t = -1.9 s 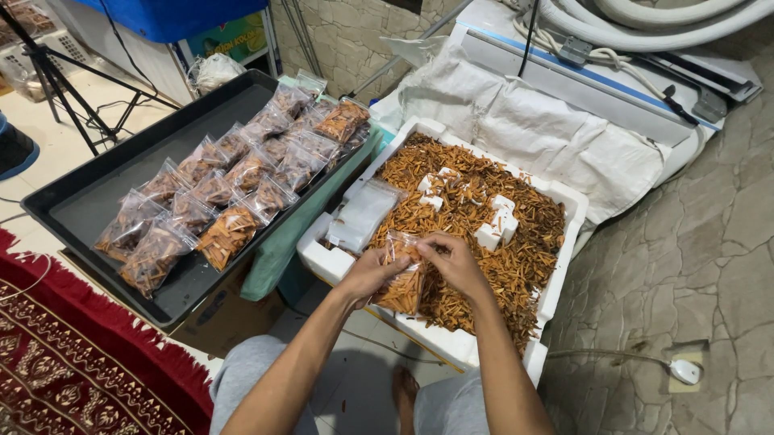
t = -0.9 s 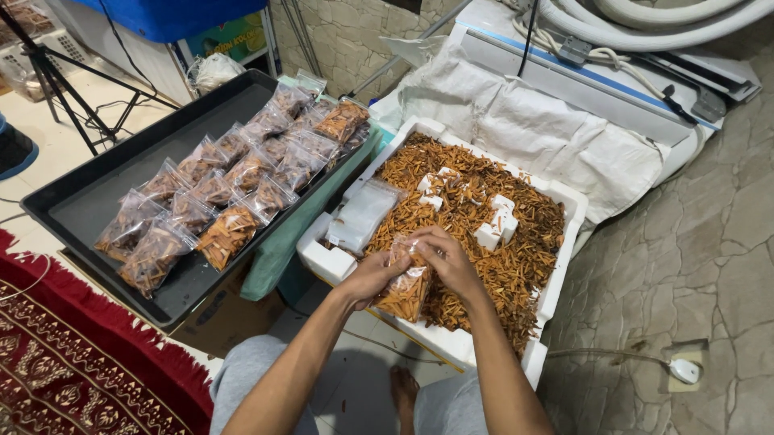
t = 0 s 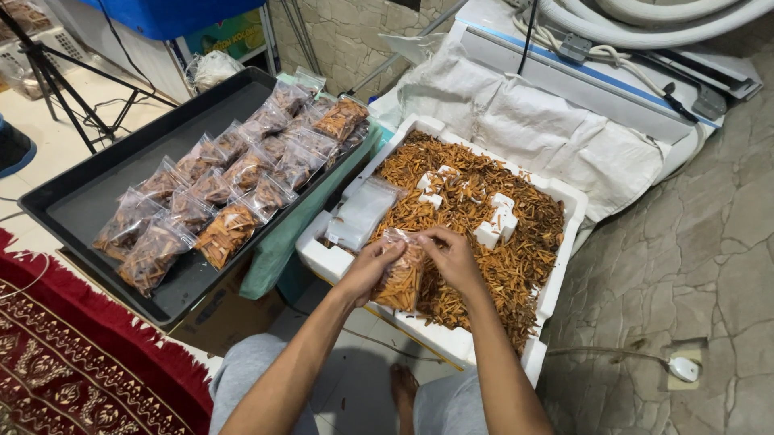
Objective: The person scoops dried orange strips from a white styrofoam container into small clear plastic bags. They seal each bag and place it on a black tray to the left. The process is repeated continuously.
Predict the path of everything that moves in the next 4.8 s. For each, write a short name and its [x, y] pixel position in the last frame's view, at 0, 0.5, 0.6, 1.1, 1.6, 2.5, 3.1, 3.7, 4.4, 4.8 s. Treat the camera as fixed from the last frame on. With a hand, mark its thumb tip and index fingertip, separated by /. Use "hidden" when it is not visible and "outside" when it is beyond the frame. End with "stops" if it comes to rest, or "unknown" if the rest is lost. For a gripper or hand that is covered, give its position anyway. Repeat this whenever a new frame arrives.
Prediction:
left hand: [417, 232]/[413, 248] [406, 237]/[408, 242] [408, 241]/[408, 237] [402, 241]/[404, 235] [401, 240]/[399, 237] [402, 244]/[404, 244] [397, 240]/[397, 243] [410, 247]/[405, 235] [408, 245]/[396, 226] [395, 237]/[384, 233]

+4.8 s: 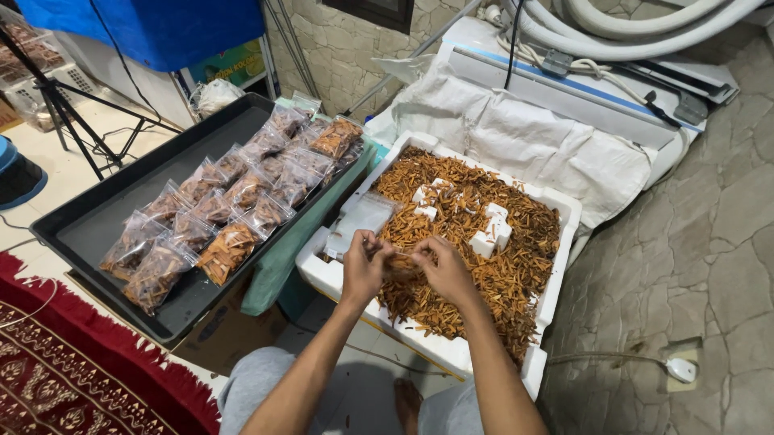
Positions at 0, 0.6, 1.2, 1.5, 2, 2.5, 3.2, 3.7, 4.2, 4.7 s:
left hand: [390, 247]/[378, 243] [391, 249]/[380, 251] [382, 239]/[368, 244] [400, 251]/[389, 237] [399, 267]/[401, 250] [402, 270]/[389, 256] [400, 269]/[388, 257] [392, 268]/[381, 252] [393, 262]/[376, 250] [401, 275]/[387, 254]

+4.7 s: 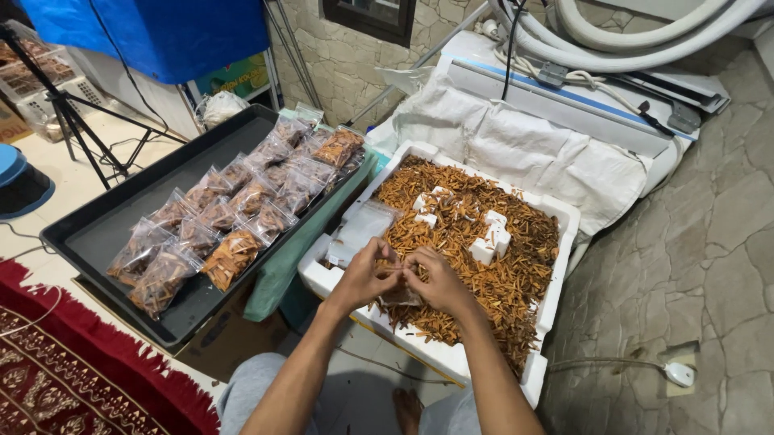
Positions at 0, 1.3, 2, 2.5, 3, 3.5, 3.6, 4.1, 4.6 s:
clear zip bag filled with orange strips: [402, 286] [401, 277] [407, 270] [412, 264] [417, 264] [417, 267] [418, 268] [403, 269] [349, 280]
left hand: [401, 280]/[388, 259] [391, 265]/[389, 262] [409, 258]/[407, 258] [407, 249]/[405, 250] [404, 239]/[409, 243] [415, 242]/[418, 245] [410, 237]/[415, 240] [417, 262]/[407, 262] [339, 280]/[332, 266]
right hand: [406, 271]/[406, 275] [401, 270]/[409, 269] [412, 255]/[416, 262] [416, 251]/[420, 260] [429, 247]/[434, 256] [421, 249]/[425, 255] [421, 248]/[421, 252] [421, 242]/[412, 241] [382, 248]/[386, 247]

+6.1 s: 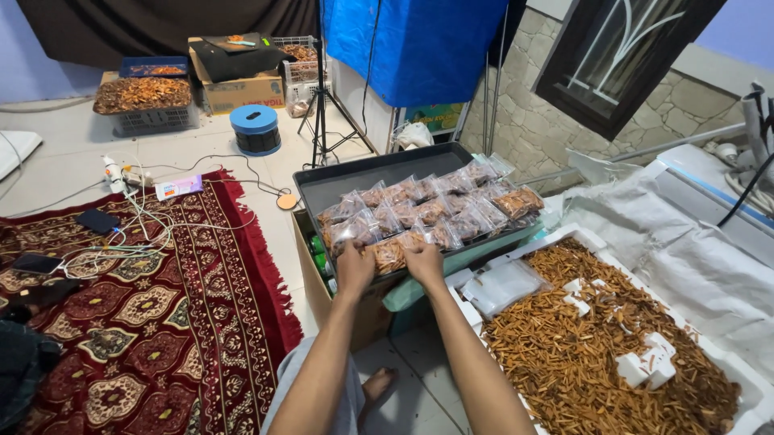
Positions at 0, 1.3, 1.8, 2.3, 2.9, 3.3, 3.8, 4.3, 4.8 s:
empty clear zip bag: [504, 286] [504, 286] [504, 286] [504, 286] [527, 248] [531, 247] [589, 247] [592, 310] [593, 309]
left hand: [367, 251]/[361, 246] [457, 260]/[454, 258] [489, 281]/[491, 269] [511, 305]/[513, 282] [512, 308]/[511, 285] [513, 309]/[512, 286] [523, 257]/[524, 253] [580, 282]/[596, 325] [573, 294]/[586, 314]
right hand: [406, 252]/[406, 253] [560, 271]/[556, 272] [530, 253]/[525, 249] [537, 250]/[537, 262] [535, 260]/[531, 258] [549, 258]/[551, 260] [593, 254]/[586, 262] [574, 314]/[573, 311] [569, 320]/[573, 313]

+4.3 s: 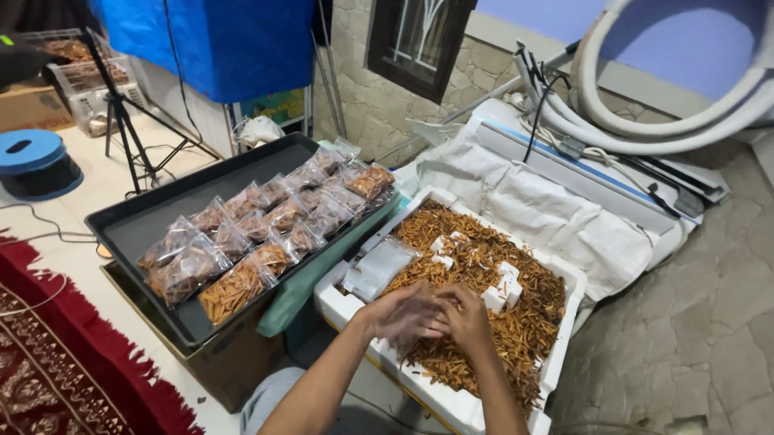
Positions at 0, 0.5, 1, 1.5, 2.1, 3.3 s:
empty clear zip bag: [408, 321] [408, 319] [411, 325] [409, 308] [402, 291] [406, 294]
left hand: [422, 272]/[455, 304] [424, 283]/[446, 296] [430, 308]/[441, 314] [431, 311]/[422, 312] [420, 304]/[405, 274] [415, 320]/[413, 275]
right hand: [434, 300]/[433, 298] [428, 311]/[430, 302] [425, 315]/[423, 314] [438, 293]/[432, 297] [458, 300]/[456, 294] [435, 300]/[433, 299]

